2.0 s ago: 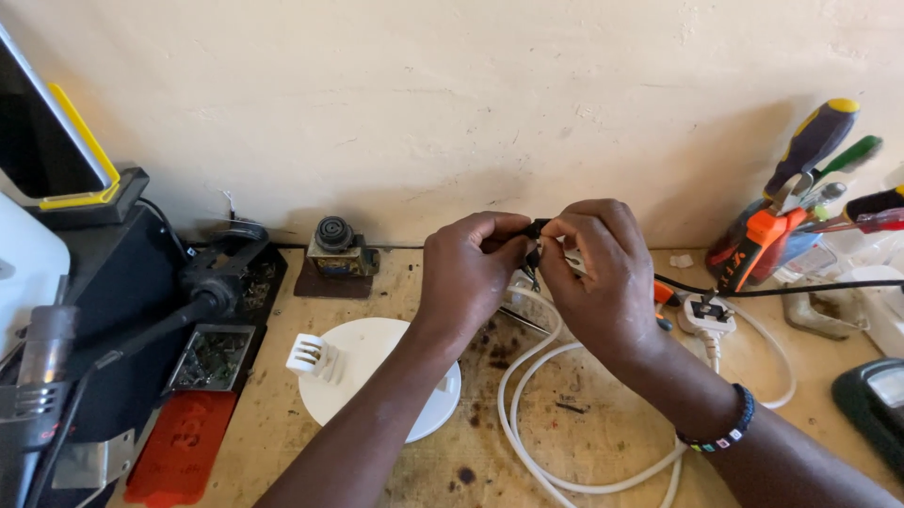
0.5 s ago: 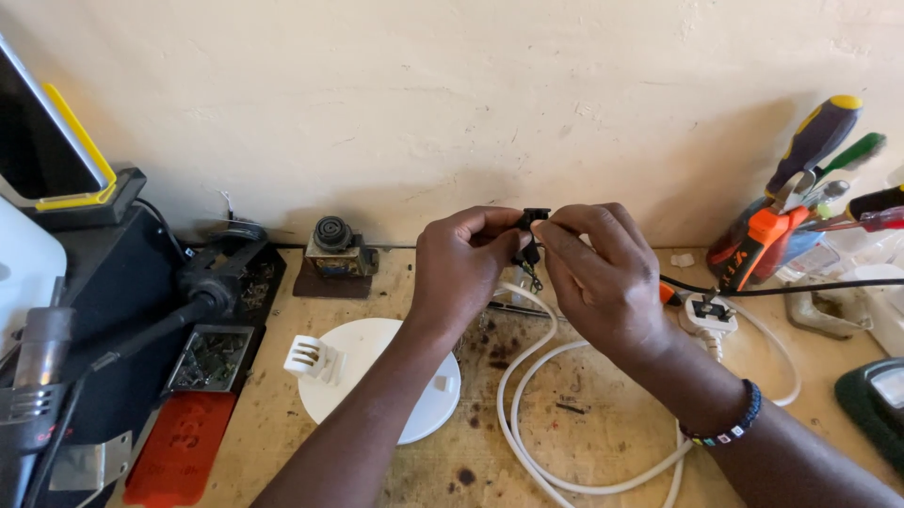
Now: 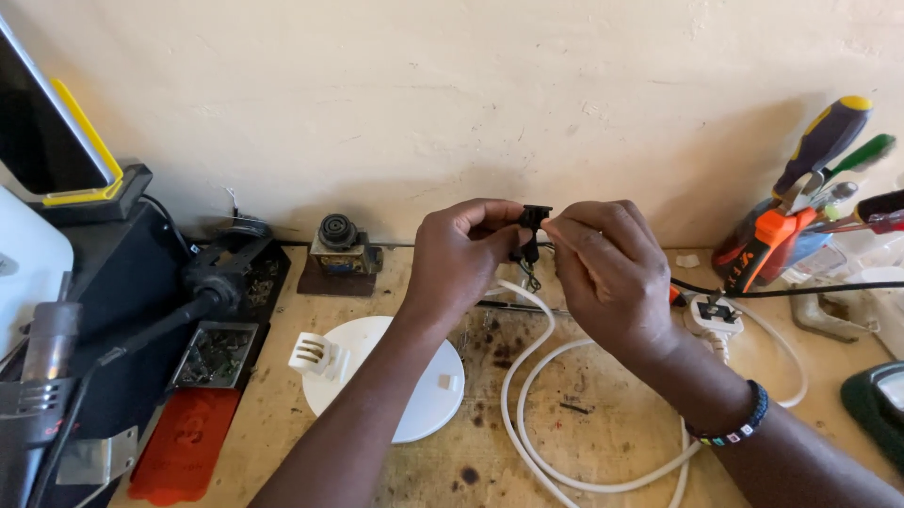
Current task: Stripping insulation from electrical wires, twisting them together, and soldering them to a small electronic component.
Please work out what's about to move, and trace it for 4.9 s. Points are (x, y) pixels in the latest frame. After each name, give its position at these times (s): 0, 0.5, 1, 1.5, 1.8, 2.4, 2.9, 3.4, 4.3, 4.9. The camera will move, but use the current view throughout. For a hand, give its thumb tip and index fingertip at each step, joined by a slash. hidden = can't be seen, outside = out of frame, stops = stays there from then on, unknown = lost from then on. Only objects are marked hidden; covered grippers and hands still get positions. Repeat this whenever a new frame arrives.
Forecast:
black plastic connector: (534, 219) (527, 227) (522, 222) (538, 225) (539, 220) (544, 226) (505, 200) (489, 197) (517, 214) (522, 217)
metal tweezers: (510, 306) (510, 306) (510, 306) (510, 306) (510, 306) (510, 306) (510, 306) (528, 277) (572, 216) (569, 228)
left hand: (523, 234)/(530, 210) (515, 238)/(526, 217) (514, 227)/(525, 204) (524, 232)/(534, 210) (526, 232)/(529, 213) (532, 235)/(536, 218) (490, 217)/(491, 194) (477, 210)/(480, 190) (511, 231)/(514, 209) (508, 230)/(514, 209)
right hand: (555, 221)/(546, 226) (536, 228)/(532, 242) (572, 216)/(561, 211) (546, 227)/(546, 226) (548, 221)/(551, 225) (566, 224)/(558, 232) (532, 299)/(537, 295) (559, 295)/(554, 280) (564, 219)/(572, 203) (548, 230)/(557, 214)

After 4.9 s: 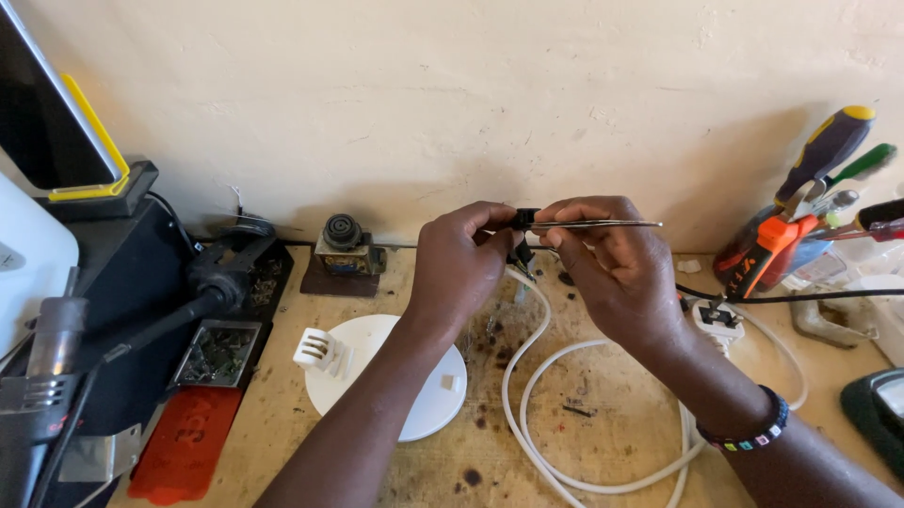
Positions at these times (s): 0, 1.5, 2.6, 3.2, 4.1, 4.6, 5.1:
black plastic connector: (525, 219) (530, 225) (537, 227) (536, 229) (549, 238) (531, 224) (495, 237)
metal tweezers: (596, 223) (624, 207) (631, 203) (627, 208) (630, 206) (625, 206) (574, 253)
left hand: (512, 231)/(518, 211) (513, 230)/(527, 212) (514, 225)/(533, 212) (515, 227)/(533, 216) (526, 236)/(545, 226) (507, 227)/(525, 215) (486, 257)/(494, 239)
right hand: (553, 232)/(563, 216) (571, 224)/(579, 211) (581, 220)/(586, 209) (573, 226)/(581, 215) (575, 229)/(579, 221) (586, 232)/(584, 223) (563, 288)/(584, 284)

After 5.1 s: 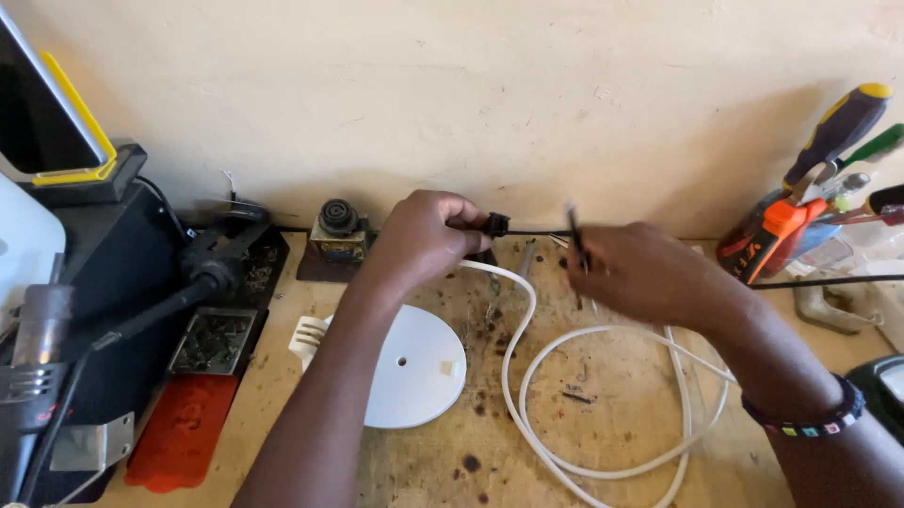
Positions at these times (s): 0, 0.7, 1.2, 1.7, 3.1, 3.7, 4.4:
black plastic connector: (494, 224) (456, 240) (447, 316) stops
metal tweezers: (578, 240) (573, 332) stops
black soldering iron: (150, 316) (150, 316) (150, 316) hidden (92, 359) (640, 185) (612, 268)
tiny metal contact: hidden hidden hidden (533, 239) (513, 257) (517, 272) (513, 265)
left hand: (485, 246)/(494, 227) (468, 266)/(475, 228) (465, 314)/(461, 247) (525, 246)/(538, 232) (511, 259)/(504, 269) (512, 271)/(506, 283) (498, 266)/(502, 262)
right hand: (564, 277)/(585, 272) (577, 299)/(587, 307) (540, 261)/(544, 261) (540, 239)/(540, 220) (126, 354)/(121, 344) (653, 155)/(645, 168) (578, 262)/(603, 251)

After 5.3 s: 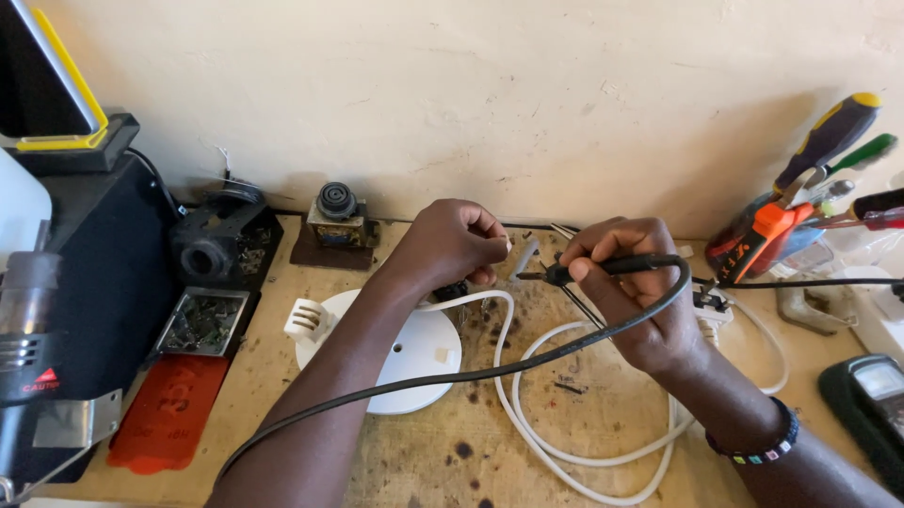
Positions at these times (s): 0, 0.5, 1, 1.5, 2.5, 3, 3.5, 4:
black soldering iron: (600, 268) (604, 267) (603, 271) (605, 272) (608, 268) (606, 267) (604, 247) (602, 245)
tiny metal contact: (511, 247) (515, 262) (509, 273) stops
left hand: (508, 254)/(504, 248) (505, 255)/(510, 250) (504, 260)/(510, 255) (508, 269)/(503, 270) (506, 271)/(497, 277) (507, 270)/(497, 275) (503, 265)/(495, 269) (504, 270)/(492, 280)
right hand: (577, 261)/(596, 254) (578, 262)/(597, 256) (575, 264)/(595, 258) (582, 266)/(598, 265) (585, 265)/(602, 263) (580, 266)/(601, 261) (573, 238)/(595, 234) (577, 238)/(597, 230)

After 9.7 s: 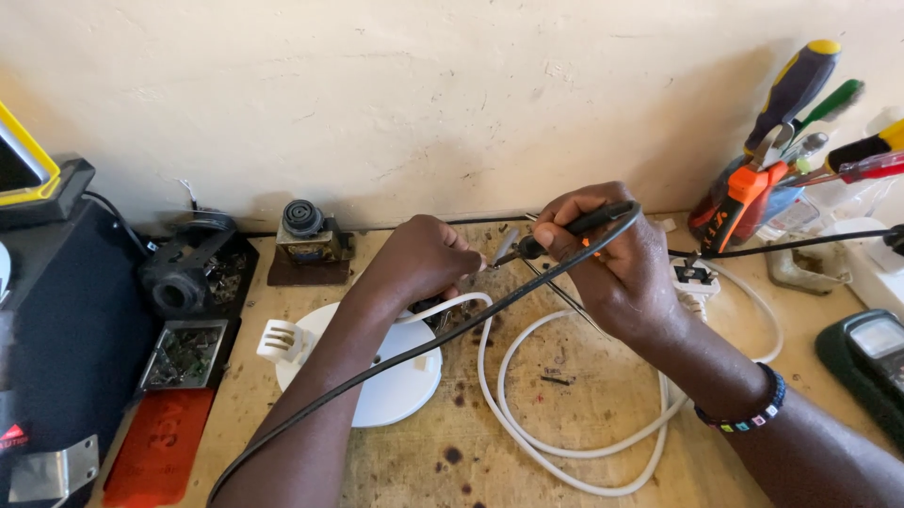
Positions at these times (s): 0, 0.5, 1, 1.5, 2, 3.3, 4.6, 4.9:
left hand: (478, 266)/(474, 278) (479, 264)/(474, 272) (479, 264)/(475, 273) (484, 268)/(478, 271) (484, 271)/(479, 271) (477, 256)/(476, 259) (477, 258)/(467, 275) (477, 260)/(467, 276)

